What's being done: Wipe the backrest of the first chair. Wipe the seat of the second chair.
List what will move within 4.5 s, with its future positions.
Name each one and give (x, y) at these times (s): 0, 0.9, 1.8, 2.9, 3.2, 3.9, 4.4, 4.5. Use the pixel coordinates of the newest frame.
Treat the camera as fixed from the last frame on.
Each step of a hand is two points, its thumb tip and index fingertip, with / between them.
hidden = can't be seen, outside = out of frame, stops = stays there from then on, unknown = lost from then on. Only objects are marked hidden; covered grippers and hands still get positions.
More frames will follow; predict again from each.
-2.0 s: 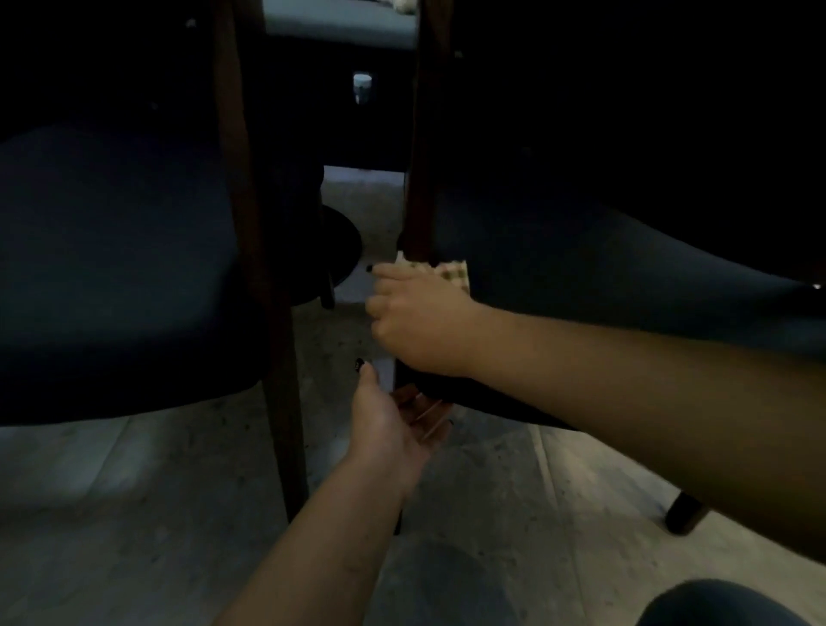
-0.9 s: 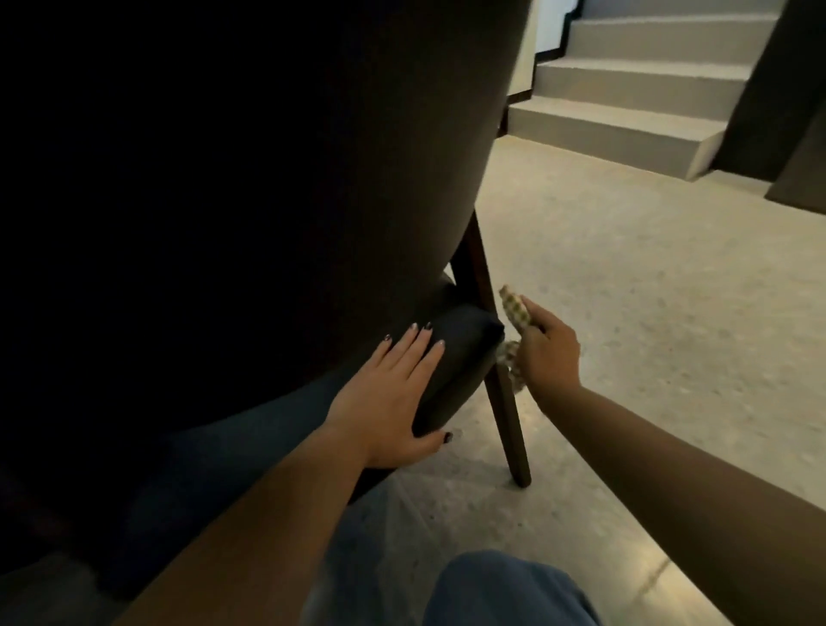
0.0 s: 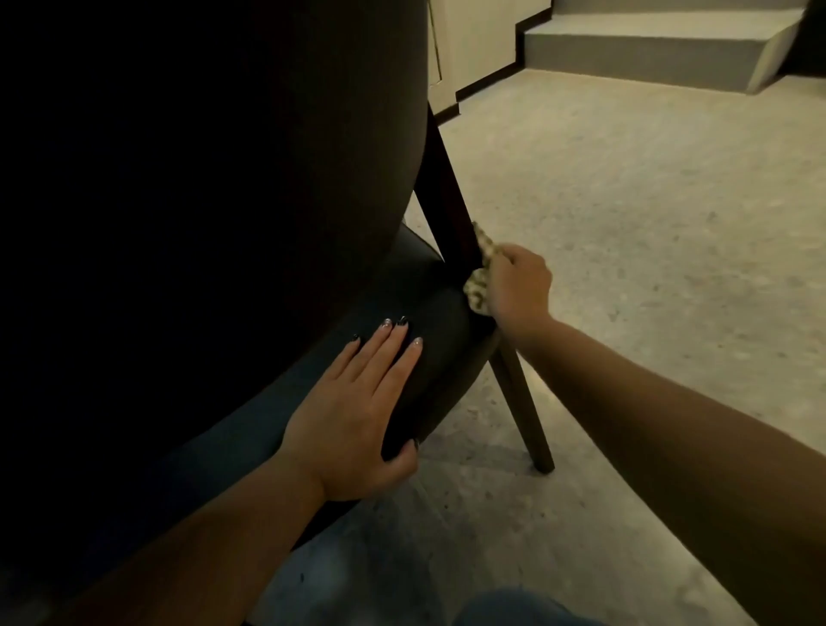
green and beige checkered cloth: (481, 278) (441, 300) (403, 321) hidden hidden outside outside outside
left hand: (419, 440)/(413, 340) (401, 409)/(387, 349) (203, 492)/(203, 425) outside unknown
right hand: (502, 260)/(480, 263) (435, 319)/(429, 279) (412, 346)/(418, 310) unknown

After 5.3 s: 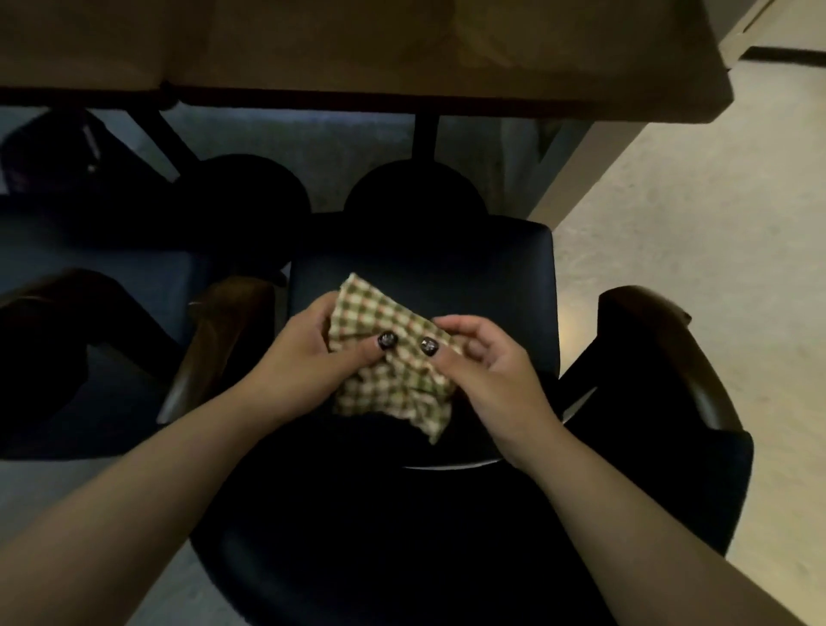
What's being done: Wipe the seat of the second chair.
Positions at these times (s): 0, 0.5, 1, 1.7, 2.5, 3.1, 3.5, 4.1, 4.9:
green and beige checkered cloth: (391, 359) (426, 286) (407, 285) (449, 289) (441, 303) (417, 299) (437, 246) (344, 252) (368, 211)
left hand: (388, 341)/(379, 305) (401, 270)/(410, 263) (412, 289)/(400, 281) (386, 284)/(386, 249) (393, 268)/(399, 277) (398, 281)/(412, 269) (292, 229)/(299, 224) (310, 329)/(294, 265) (310, 336)/(295, 262)
right hand: (428, 348)/(430, 325) (454, 273)/(446, 265) (430, 298)/(440, 279) (527, 280)/(528, 256) (505, 262)/(514, 278) (430, 297)/(442, 290) (434, 241)/(435, 228) (334, 283)/(338, 242) (375, 219)/(358, 203)

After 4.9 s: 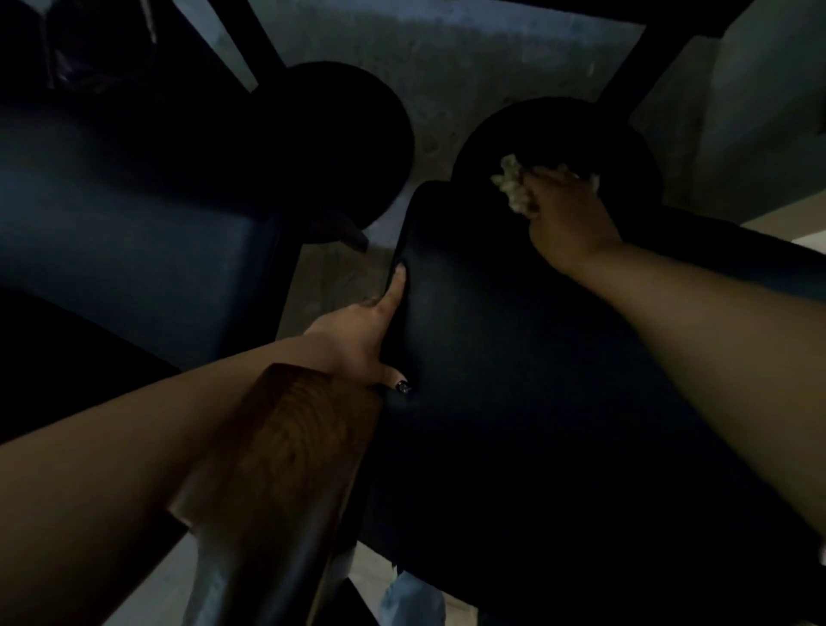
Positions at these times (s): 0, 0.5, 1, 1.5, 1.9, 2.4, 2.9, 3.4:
green and beige checkered cloth: (532, 188) (549, 199) (452, 397) (484, 394) (527, 270) (595, 284) (637, 292) (664, 279)
left hand: (404, 383)/(401, 259) (402, 384)/(398, 262) (405, 383)/(402, 264) (391, 358)/(442, 232) (434, 380)/(455, 245) (493, 392)/(526, 246) stops
right hand: (541, 205)/(517, 171) (556, 227)/(532, 187) (452, 506)/(435, 513) (493, 413)/(466, 384) (506, 280)/(510, 231) (570, 301)/(582, 244) (612, 308)/(641, 249) (625, 300)/(670, 248)

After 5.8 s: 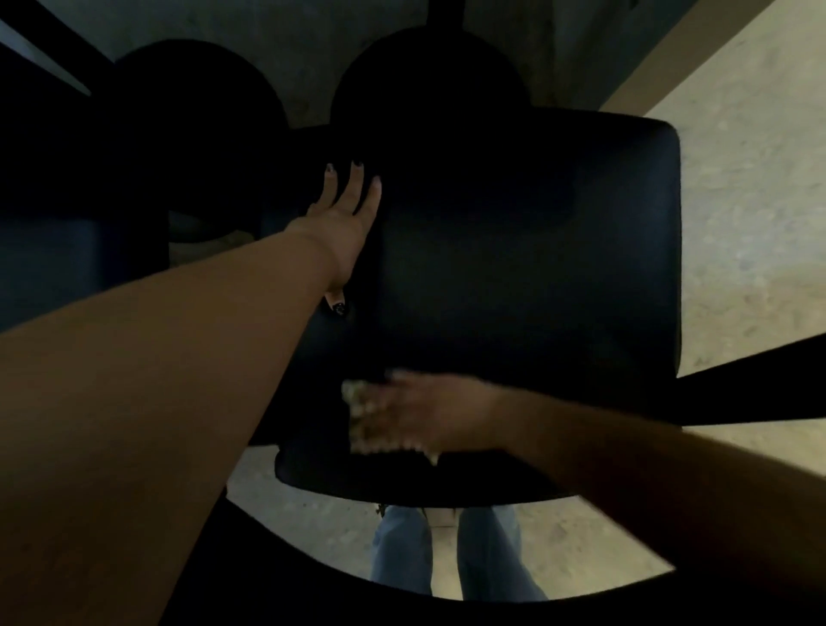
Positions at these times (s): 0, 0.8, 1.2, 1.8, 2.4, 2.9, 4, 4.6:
green and beige checkered cloth: (387, 418) (637, 247) (696, 162) (633, 321) (481, 310) (595, 353) (565, 193) (577, 115)
left hand: (328, 290)/(369, 175) (648, 237)/(617, 214) (674, 178)/(675, 149) (635, 355)/(667, 322) (458, 326)/(505, 330) (595, 405)/(640, 363) (528, 231)/(569, 188) (421, 289)/(420, 186)
right hand: (408, 432)/(358, 431) (776, 185)/(760, 143) outside outside/(815, 277) (785, 291)/(771, 278) (772, 295)/(811, 298) (761, 286)/(768, 275) (614, 157)/(617, 134)

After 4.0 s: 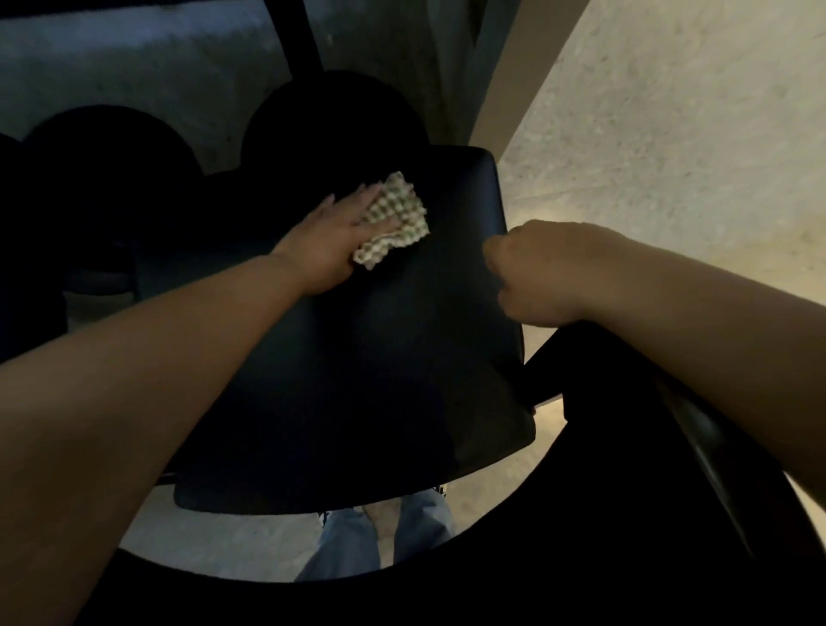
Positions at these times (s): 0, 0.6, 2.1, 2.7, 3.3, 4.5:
green and beige checkered cloth: (390, 221) (349, 166) (337, 315) (394, 223) (406, 188) (313, 328)
left hand: (365, 256)/(394, 216) (273, 317)/(263, 229) (236, 362)/(240, 257) stops
right hand: (500, 286)/(505, 276) (383, 195)/(385, 176) (338, 315)/(334, 304) (395, 255)/(385, 209) (399, 215)/(411, 161) (326, 352)/(295, 311)

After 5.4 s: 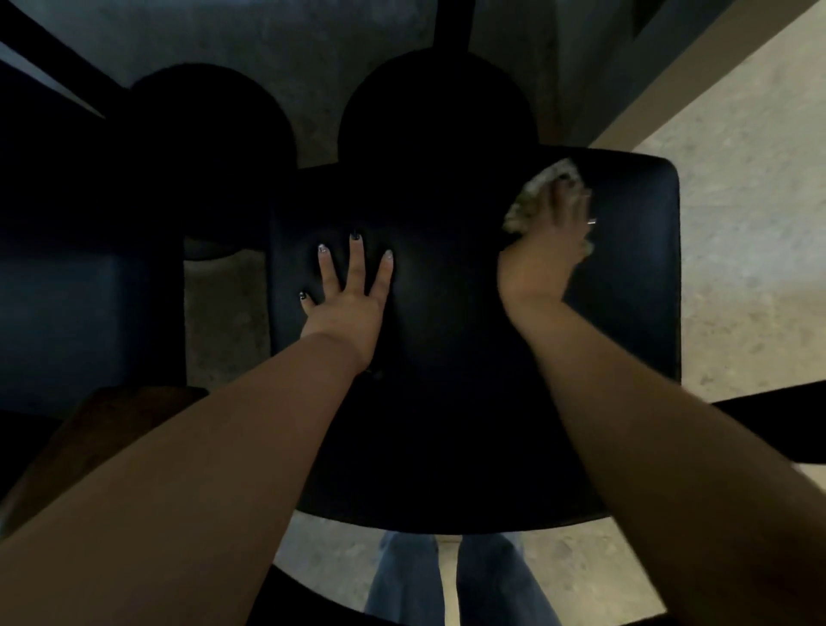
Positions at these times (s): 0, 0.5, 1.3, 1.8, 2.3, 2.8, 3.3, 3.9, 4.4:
green and beige checkered cloth: (545, 203) (556, 171) (514, 187) (625, 360) (480, 446) (514, 289) (621, 231) (563, 194) (526, 277)
right hand: (526, 243)/(552, 184) (547, 202)/(554, 170) (507, 219)/(503, 169) (593, 396)/(644, 346) (446, 413)/(467, 412) (501, 333)/(524, 273) (593, 263)/(624, 198) (542, 227)/(568, 159) (529, 317)/(512, 246)

